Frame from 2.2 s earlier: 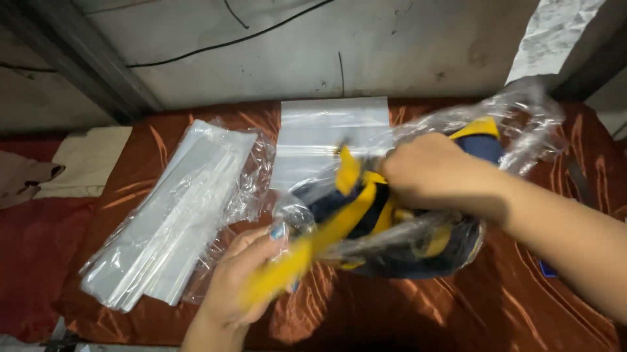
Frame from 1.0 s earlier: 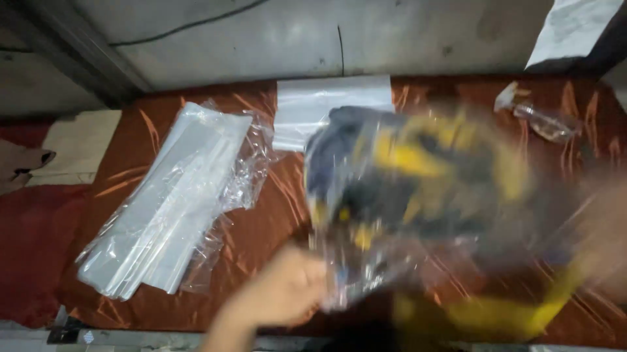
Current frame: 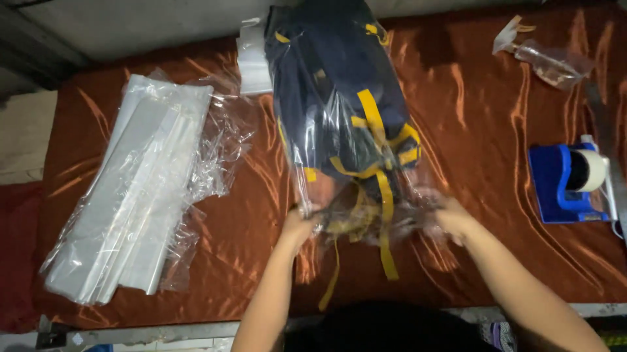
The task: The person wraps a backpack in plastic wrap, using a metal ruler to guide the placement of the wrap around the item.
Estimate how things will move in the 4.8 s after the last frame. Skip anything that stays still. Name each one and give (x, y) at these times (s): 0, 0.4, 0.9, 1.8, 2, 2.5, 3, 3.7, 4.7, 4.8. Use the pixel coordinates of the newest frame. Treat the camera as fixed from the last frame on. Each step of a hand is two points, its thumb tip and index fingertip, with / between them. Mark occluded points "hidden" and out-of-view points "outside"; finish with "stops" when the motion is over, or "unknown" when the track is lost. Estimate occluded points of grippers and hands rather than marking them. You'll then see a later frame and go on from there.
navy backpack with yellow straps: (338, 98) (339, 105) (342, 110) (355, 122) (349, 117) (346, 116) (345, 114) (340, 116) (355, 110) (355, 110)
clear plastic wrapping bag: (348, 132) (352, 144) (353, 147) (367, 158) (361, 156) (359, 153) (358, 150) (352, 155) (351, 155) (349, 151)
left hand: (322, 219)/(321, 207) (325, 258)/(322, 250) (330, 210)/(332, 199) (315, 261)/(314, 260) (320, 252)/(319, 258) (334, 267)/(335, 266) (333, 267)/(330, 267) (312, 258)/(303, 222) (387, 227)/(386, 221) (387, 225)/(387, 217)
right hand: (423, 221)/(420, 190) (436, 261)/(435, 255) (365, 232)/(363, 223) (381, 208)/(374, 211) (393, 218)/(387, 220) (347, 192)/(350, 194) (335, 191)/(346, 191) (396, 243)/(397, 226) (505, 174)/(488, 159) (523, 99)/(518, 81)

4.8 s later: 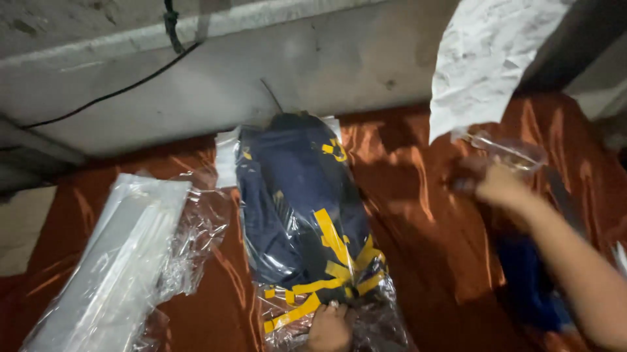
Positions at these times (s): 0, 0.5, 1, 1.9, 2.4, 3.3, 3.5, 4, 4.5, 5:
navy backpack with yellow straps: (302, 210) (302, 210) (302, 210) (302, 210) (302, 210) (302, 210) (302, 210) (289, 227) (285, 254) (285, 254)
clear plastic wrapping bag: (312, 242) (320, 247) (308, 253) (286, 270) (282, 284) (304, 268) (311, 261) (307, 257) (314, 255) (312, 249)
clear spray bottle: (505, 152) (436, 150) outside outside outside (356, 321) stops
left hand: (349, 324)/(350, 314) (353, 329)/(347, 322) (326, 278)/(326, 269) (327, 303)/(331, 295) (332, 331)/(334, 323) outside/(329, 348) outside outside outside outside
right hand: (459, 200)/(455, 182) (434, 168)/(444, 150) outside outside (330, 341)/(334, 322) outside outside (312, 349)/(307, 336) outside outside

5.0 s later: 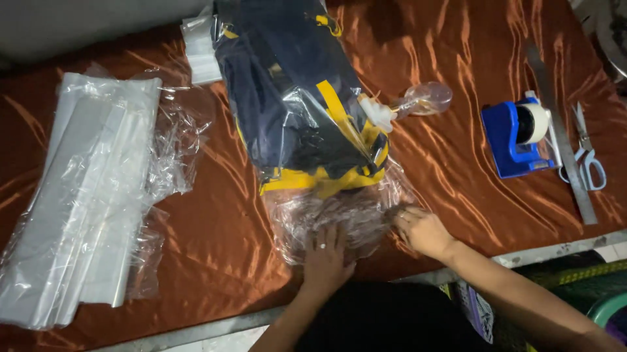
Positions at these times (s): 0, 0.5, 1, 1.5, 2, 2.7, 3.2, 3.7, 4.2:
clear plastic wrapping bag: (309, 127) (309, 139) (304, 149) (311, 149) (311, 146) (304, 144) (303, 134) (302, 132) (298, 122)
metal ruler: (561, 137) (561, 137) (548, 119) (536, 99) (523, 78) (338, 237) (339, 232) (335, 225) (334, 205)
left hand: (354, 262)/(344, 221) (320, 262)/(323, 251) (325, 263)/(327, 249) (324, 264)/(326, 253) (324, 263)/(328, 250) (324, 254)/(326, 245) (312, 237)/(313, 230) (322, 236)/(324, 223) (310, 217)/(313, 203)
right hand: (401, 230)/(395, 219) (486, 177)/(487, 179) (547, 179)/(566, 170) unknown

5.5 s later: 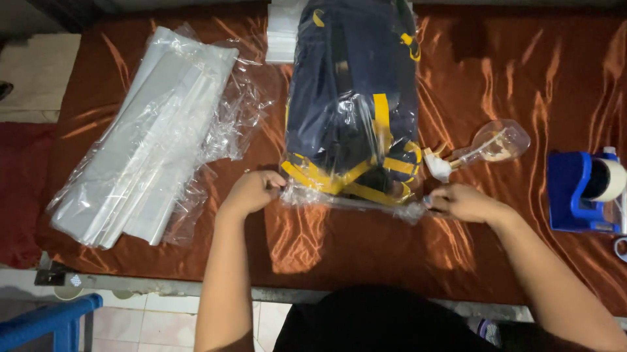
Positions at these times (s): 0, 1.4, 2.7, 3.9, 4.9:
navy backpack with yellow straps: (353, 100) (353, 100) (371, 100) (376, 73) (348, 102)
clear plastic wrapping bag: (353, 112) (358, 138) (384, 141) (366, 113) (349, 135)
metal ruler: (367, 205) (516, 165) stops
left hand: (277, 192)/(280, 184) (364, 209)/(367, 206) (330, 147)/(334, 147) (394, 191)/(406, 153) (381, 215)/(386, 205)
right hand: (427, 199)/(432, 194) (437, 238)/(432, 226) (381, 218)/(378, 201) (440, 226)/(440, 213) (437, 230)/(409, 208)

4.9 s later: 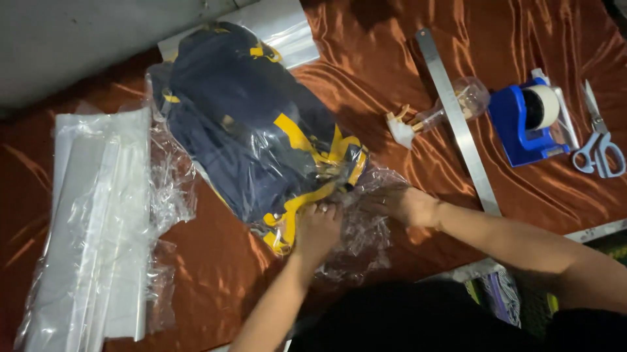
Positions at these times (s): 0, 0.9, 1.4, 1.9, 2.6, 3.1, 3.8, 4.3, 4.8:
navy backpack with yellow straps: (253, 132) (261, 144) (261, 144) (261, 144) (261, 144) (261, 144) (257, 138) (255, 140) (250, 134)
clear plastic wrapping bag: (276, 156) (286, 163) (277, 160) (271, 161) (271, 158) (271, 153) (265, 148) (261, 148) (256, 142)
metal ruler: (458, 122) (455, 109) (342, 236) (338, 228) (345, 225) (343, 226) (339, 215) (335, 199) (331, 199)
left hand: (338, 222)/(340, 209) (332, 255)/(334, 249) (334, 266)/(334, 250) (310, 250)/(313, 240) (342, 269)/(346, 256) (306, 255)/(308, 244) (282, 248)/(281, 233) (266, 250)/(264, 245) (307, 215)/(298, 214)
right hand: (396, 214)/(362, 203) (465, 172)/(483, 155) (378, 228)/(354, 223) (375, 225)/(355, 207) (354, 225)/(355, 223) (350, 224)/(344, 214) (354, 207)/(351, 200) (352, 191)/(374, 178) (358, 199)/(365, 171)

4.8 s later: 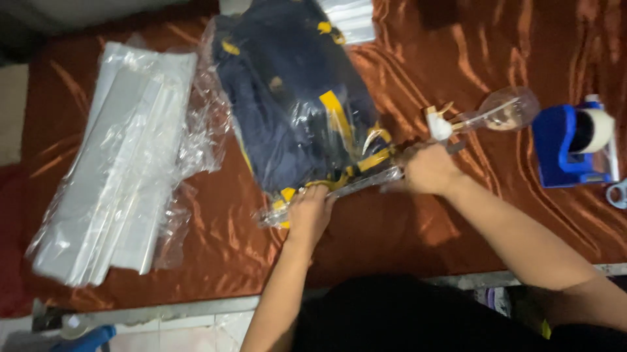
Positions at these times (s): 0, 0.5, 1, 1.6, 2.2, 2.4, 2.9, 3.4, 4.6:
navy backpack with yellow straps: (296, 100) (297, 103) (295, 95) (297, 88) (296, 84) (292, 91) (289, 93) (292, 102) (304, 89)
metal ruler: (362, 183) (351, 196) (353, 185) stops
left hand: (335, 194)/(327, 190) (284, 213)/(274, 208) (328, 201)/(321, 155) (342, 189)/(332, 144) (343, 184)/(330, 141) (343, 186)/(330, 142) (337, 190)/(323, 146) (335, 187)/(322, 143) (338, 191)/(337, 140)
right hand: (389, 188)/(402, 162) (391, 189)/(394, 190) (420, 178)/(425, 177) (578, 169)/(615, 159) (608, 182)/(599, 181) (592, 182)/(589, 186) (601, 187)/(584, 183) (598, 191)/(608, 202) (531, 166)/(535, 189)

